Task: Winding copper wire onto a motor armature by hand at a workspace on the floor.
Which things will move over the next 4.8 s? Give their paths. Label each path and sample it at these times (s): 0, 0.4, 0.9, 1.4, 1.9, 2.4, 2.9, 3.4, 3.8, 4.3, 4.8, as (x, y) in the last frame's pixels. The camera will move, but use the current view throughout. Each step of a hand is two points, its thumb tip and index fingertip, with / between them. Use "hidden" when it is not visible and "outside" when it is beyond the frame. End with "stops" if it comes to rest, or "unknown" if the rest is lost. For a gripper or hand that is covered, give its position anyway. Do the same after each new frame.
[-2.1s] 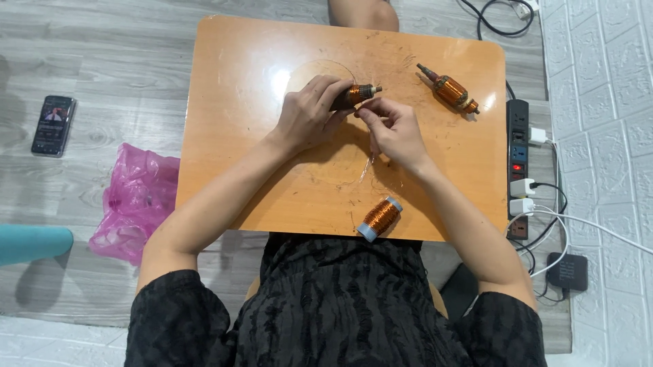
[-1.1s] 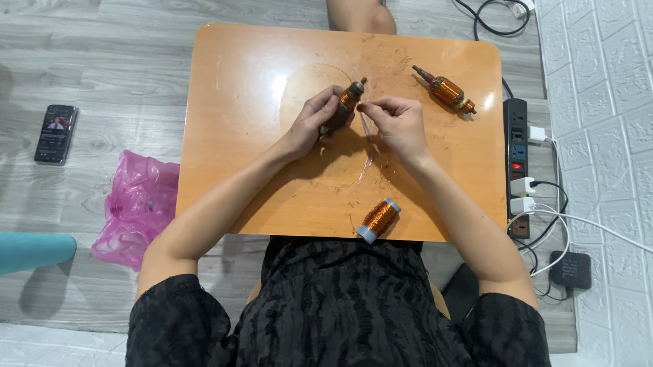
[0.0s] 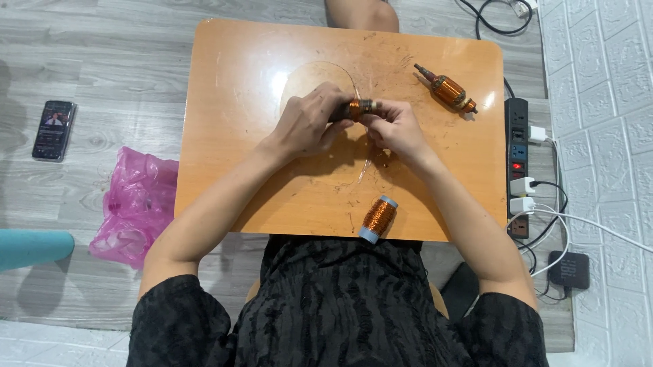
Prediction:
slim dark armature with copper windings: (347, 110) (354, 124) (341, 98) (349, 133) (343, 100) (326, 99) (305, 88) (285, 81) (293, 84) (308, 94) (306, 93)
left hand: (351, 116)/(349, 98) (352, 123)/(352, 114) (349, 107)/(343, 91) (352, 138)/(353, 121) (348, 101)/(350, 103) (348, 95)/(343, 104) (321, 74)/(323, 89) (291, 57)/(302, 69) (292, 56)/(307, 69) (319, 72)/(330, 83) (309, 67)/(317, 81)
right hand: (365, 117)/(358, 113) (366, 114)/(366, 112) (361, 119)/(357, 118) (363, 120)/(367, 119) (366, 114)/(368, 116) (361, 112)/(362, 103) (375, 101)/(377, 91) (384, 95)/(387, 80) (376, 103)/(374, 90) (368, 112)/(364, 102) (354, 123)/(350, 115)

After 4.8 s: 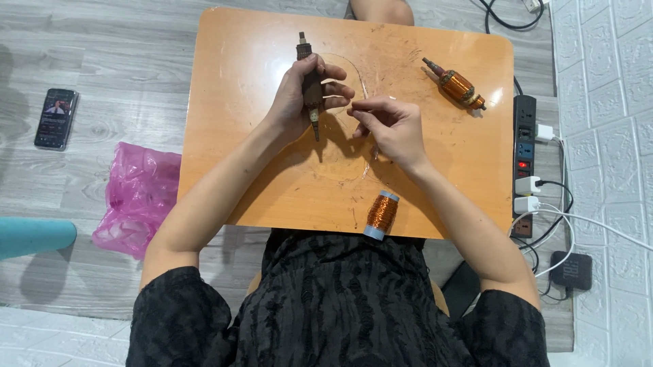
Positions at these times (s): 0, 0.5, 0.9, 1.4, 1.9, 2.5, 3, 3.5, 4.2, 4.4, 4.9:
slim dark armature with copper windings: (309, 85) (309, 83) (305, 81) (309, 83) (311, 85) (309, 86) (316, 94) (263, 57) (185, 38) (161, 32) (147, 30)
left hand: (313, 57)/(321, 72) (312, 56)/(319, 71) (304, 51)/(313, 65) (311, 56)/(318, 71) (314, 58)/(321, 74) (319, 65)/(321, 79) (332, 80)/(328, 90) (257, 31)/(265, 44) (155, 9)/(185, 13) (145, 11)/(163, 21) (139, 12)/(149, 16)
right hand: (358, 116)/(354, 108) (365, 123)/(353, 117) (345, 132)/(342, 125) (363, 114)/(353, 106) (357, 118)/(345, 103) (370, 110)/(356, 96) (361, 117)/(346, 105) (375, 130)/(363, 144) (399, 105)/(383, 88) (405, 99)/(394, 84) (434, 125)/(424, 122)

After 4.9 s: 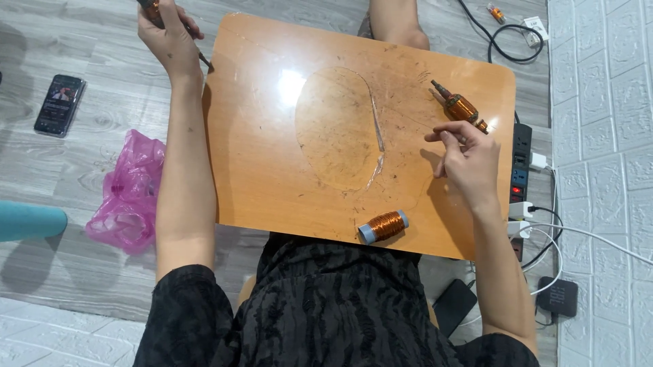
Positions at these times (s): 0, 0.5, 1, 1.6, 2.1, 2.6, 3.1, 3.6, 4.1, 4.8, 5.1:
slim dark armature with copper windings: (168, 15) (174, 10) (326, 66) (362, 111) (361, 125) (359, 113) (357, 115) (362, 107) stops
blue spool of copper wire: (384, 226) (402, 218) stops
left hand: outside/(172, 2) outside (343, 69)/(343, 60) (386, 126)/(372, 125) (353, 137)/(365, 114) (362, 123)/(370, 108) (368, 129)/(373, 107) (375, 118)/(378, 94) (370, 113)/(372, 89) (368, 104)/(373, 91) (368, 105)/(374, 90)
right hand: (445, 136)/(436, 133) (473, 140)/(462, 134) (394, 129)/(426, 71) (380, 113)/(378, 110) (384, 117)/(378, 111) (383, 117)/(385, 105) (377, 120)/(385, 114) (384, 108)/(385, 108) (387, 109)/(388, 111) (383, 116)/(384, 119) (385, 115)/(385, 118)

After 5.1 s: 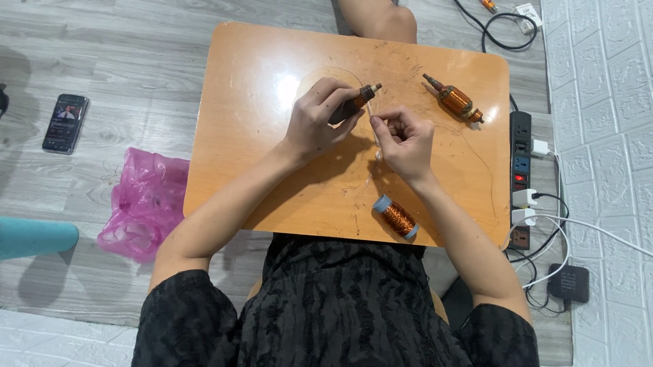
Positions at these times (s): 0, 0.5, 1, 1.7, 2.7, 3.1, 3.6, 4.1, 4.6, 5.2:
right hand: (372, 117)/(372, 120) (374, 114)/(374, 110) (373, 116)/(372, 112) (373, 118)/(372, 115) (375, 117)/(374, 111) (375, 117)/(374, 112) (378, 115)/(378, 111) (383, 111)/(381, 108) stops

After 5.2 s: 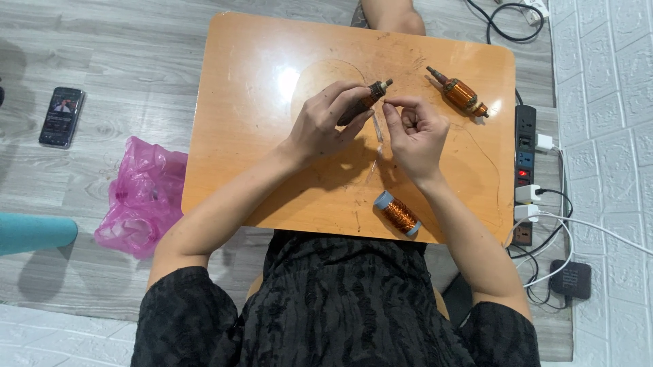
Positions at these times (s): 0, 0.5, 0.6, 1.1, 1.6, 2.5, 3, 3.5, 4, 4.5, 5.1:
slim dark armature with copper windings: (358, 105) (358, 105) (358, 105) (359, 104) (359, 104) (358, 107) (358, 106) (357, 106) (358, 111) (359, 117) (361, 130)
left hand: (369, 108)/(371, 89) (368, 107)/(372, 91) (368, 107)/(372, 91) (368, 107)/(375, 90) (370, 106)/(370, 88) (369, 111)/(370, 93) (369, 111)/(376, 96) (367, 109)/(375, 97) (367, 112)/(376, 102) (368, 120)/(377, 111) (362, 133)/(369, 135)

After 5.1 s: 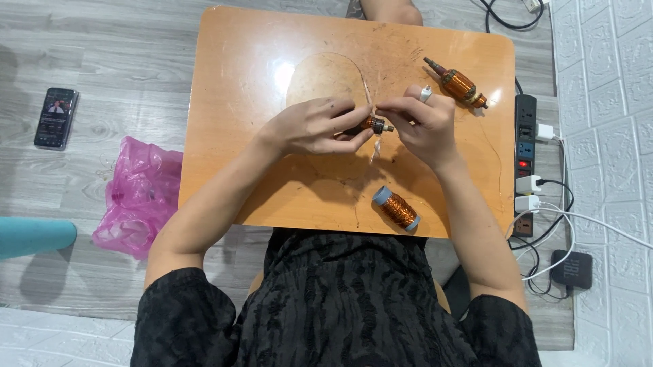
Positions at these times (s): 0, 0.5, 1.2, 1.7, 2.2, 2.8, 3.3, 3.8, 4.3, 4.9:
slim dark armature with copper windings: (356, 125) (355, 122) (354, 109) stops
left hand: (357, 128)/(364, 130) (361, 121)/(363, 122) (362, 112)/(363, 113) (352, 110)/(369, 107) (347, 107)/(368, 105) (354, 106)/(370, 104) (366, 104)/(369, 88) (366, 104)/(367, 87) stops
right hand: (379, 104)/(378, 104) (379, 110)/(386, 114) (379, 114)/(379, 118) (376, 113)/(377, 112) (379, 116)/(375, 113) (376, 120)/(374, 118) (377, 122)/(371, 119) (379, 120)/(374, 117) (381, 114)/(377, 113) (383, 109)/(377, 108)

